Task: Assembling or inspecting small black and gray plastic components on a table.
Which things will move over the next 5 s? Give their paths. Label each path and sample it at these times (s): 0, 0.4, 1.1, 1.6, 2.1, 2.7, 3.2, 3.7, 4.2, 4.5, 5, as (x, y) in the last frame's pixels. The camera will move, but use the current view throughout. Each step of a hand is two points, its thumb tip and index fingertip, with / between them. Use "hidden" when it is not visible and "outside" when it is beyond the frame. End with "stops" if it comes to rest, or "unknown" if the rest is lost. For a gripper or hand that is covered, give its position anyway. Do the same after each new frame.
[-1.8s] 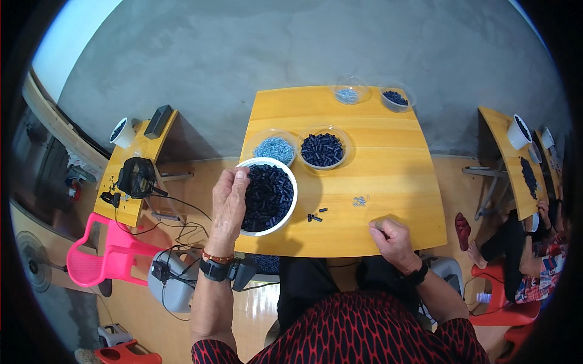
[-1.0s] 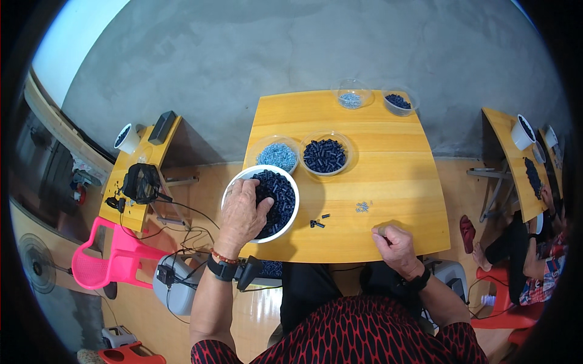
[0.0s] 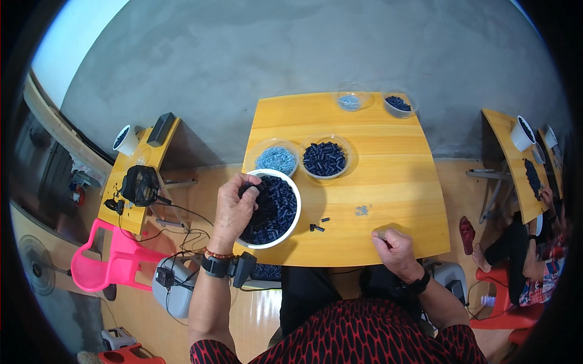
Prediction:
handful of black plastic sleeves: (247, 193) (251, 201) (246, 200) (251, 202) (237, 198) (239, 202) (228, 198) (228, 203) (296, 234) (334, 253) (329, 257)
left hand: (256, 192)/(259, 186) (246, 181)/(259, 179) (235, 176)/(251, 177) (247, 176)/(254, 177) (224, 171)/(235, 172) (212, 170)/(230, 181) (209, 180)/(225, 180) (210, 189)/(219, 181) (266, 208)/(308, 197) (313, 227)/(351, 219) (307, 235)/(340, 227)

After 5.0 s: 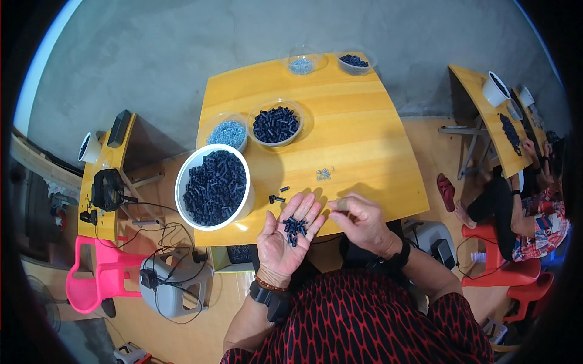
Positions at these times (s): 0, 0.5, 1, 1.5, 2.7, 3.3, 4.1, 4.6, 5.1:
handful of black plastic sleeves: (294, 229) (297, 230) (295, 231) (294, 229) (289, 220) (287, 219) (291, 235) hidden hidden
thin metal pick: (339, 211) (307, 220) (312, 213) (298, 214) hidden hidden hidden hidden hidden
left hand: (267, 208)/(302, 195) (272, 213)/(305, 199) (270, 211)/(302, 198) (271, 211)/(300, 200) (262, 199)/(296, 185) (259, 201)/(292, 187) (287, 211)/(299, 213) (293, 208)/(300, 210) (283, 191)/(281, 191)
right hand: (335, 213)/(333, 204) (311, 226)/(307, 219) (311, 217)/(311, 211) (306, 218)/(302, 212) (287, 156)/(290, 150) (295, 200)/(296, 195) (314, 209)/(310, 205) (320, 212)/(316, 210) (344, 172)/(340, 168)

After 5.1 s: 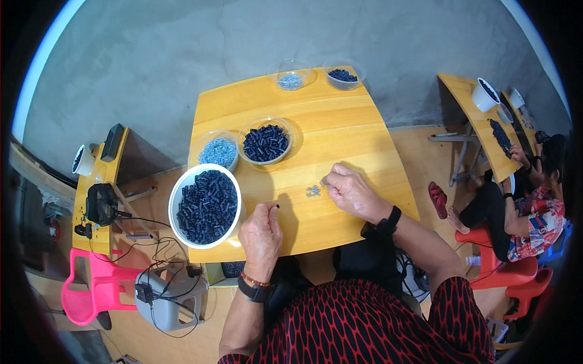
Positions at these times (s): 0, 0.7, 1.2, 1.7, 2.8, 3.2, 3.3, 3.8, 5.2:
handful of black plastic sleeves: hidden hidden (276, 230) (287, 251) (287, 237) (286, 236) (285, 237) (279, 236) (284, 239)
small black plastic sleeve: hidden hidden (296, 215) (297, 228) (304, 228) (304, 228) (303, 229) (294, 226) (299, 228)
thin metal pick: hidden hidden hidden hidden (309, 225) (311, 229) (309, 232) (331, 199) hidden
left hand: (274, 208)/(271, 209) (275, 212)/(273, 210) (293, 216)/(292, 216) (292, 226)/(297, 226) (303, 229)/(302, 228) (303, 228)/(301, 228) (302, 229)/(300, 229) (291, 227)/(291, 227) (294, 229)/(297, 227)
right hand: (333, 188)/(329, 184) (331, 182)/(332, 181) (334, 193)/(333, 189) (333, 195)/(334, 191) (311, 229)/(307, 221) (315, 233)/(313, 228) (314, 235)/(311, 231) (331, 202)/(332, 198) (317, 217)/(308, 206)

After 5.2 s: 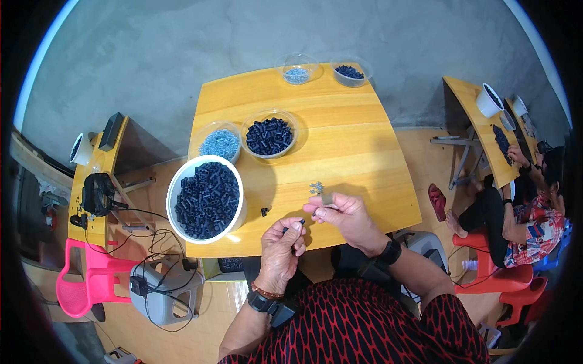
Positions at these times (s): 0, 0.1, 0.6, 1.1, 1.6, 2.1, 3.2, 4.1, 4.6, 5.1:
handful of black plastic sleeves: (286, 232) (286, 230) (285, 231) (284, 232) (290, 246) hidden hidden hidden hidden hidden
small black plastic sleeve: (324, 193) (324, 193) (324, 193) (324, 193) (324, 193) (324, 193) (322, 194) (305, 215) (301, 233) (292, 223)
small black plastic sleeve: (302, 222) (301, 219) (300, 219) (301, 220) (301, 220) (304, 225) (224, 263) hidden hidden hidden
left hand: (297, 222)/(299, 220) (296, 221)/(299, 219) (295, 220)/(298, 220) (294, 221)/(297, 221) (292, 219)/(293, 223) (297, 225)/(298, 230) (217, 256)/(225, 263) (259, 241)/(268, 239) (297, 230)/(296, 234) (286, 222)/(290, 218)
right hand: (320, 211)/(312, 200) (313, 213)/(305, 203) (306, 213)/(299, 208) (304, 222)/(296, 215) (302, 232)/(304, 219) (305, 235)/(307, 222) (325, 199)/(329, 195) (308, 220)/(307, 222) (305, 230)/(307, 233) (331, 192)/(334, 193)

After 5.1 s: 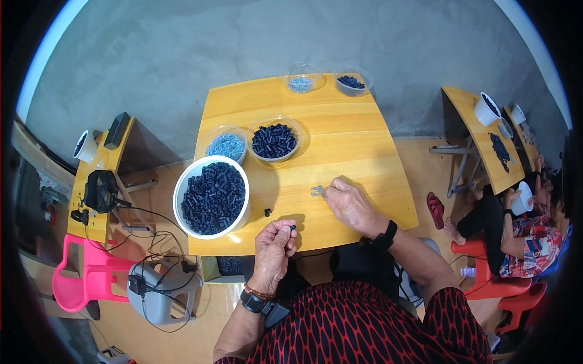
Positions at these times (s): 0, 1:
thin metal pick: (324, 194) (319, 214)
right hand: (331, 198)/(334, 199) (314, 215)/(315, 215)

